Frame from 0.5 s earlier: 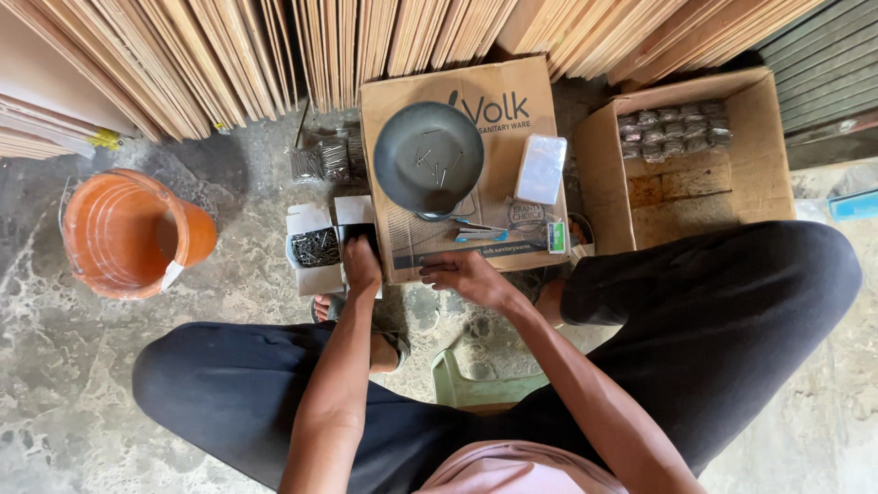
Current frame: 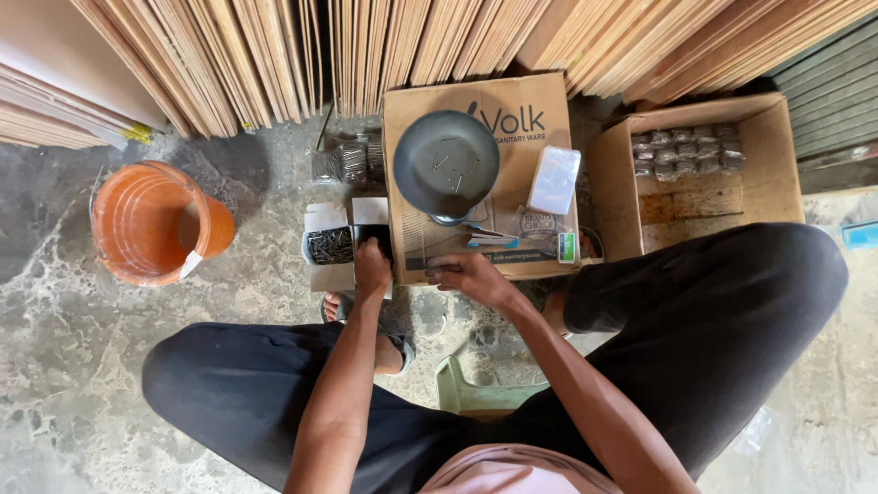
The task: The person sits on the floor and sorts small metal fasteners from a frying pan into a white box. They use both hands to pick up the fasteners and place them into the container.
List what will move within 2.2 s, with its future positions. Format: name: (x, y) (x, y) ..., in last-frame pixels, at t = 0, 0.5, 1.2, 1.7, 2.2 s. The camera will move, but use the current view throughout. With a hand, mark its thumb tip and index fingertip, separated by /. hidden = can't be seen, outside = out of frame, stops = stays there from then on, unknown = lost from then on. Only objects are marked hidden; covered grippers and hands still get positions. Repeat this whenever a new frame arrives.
small bunch of metal nails: hidden (440, 231) (448, 171) stops
left hand: (378, 254)/(377, 245) (441, 244)/(445, 229) (376, 260)/(375, 244) (381, 263)/(385, 256) (381, 258)/(384, 259)
right hand: (435, 279)/(428, 263) (441, 221)/(433, 229) (443, 225)/(449, 209) (435, 273)/(428, 260) (441, 271)/(435, 259)

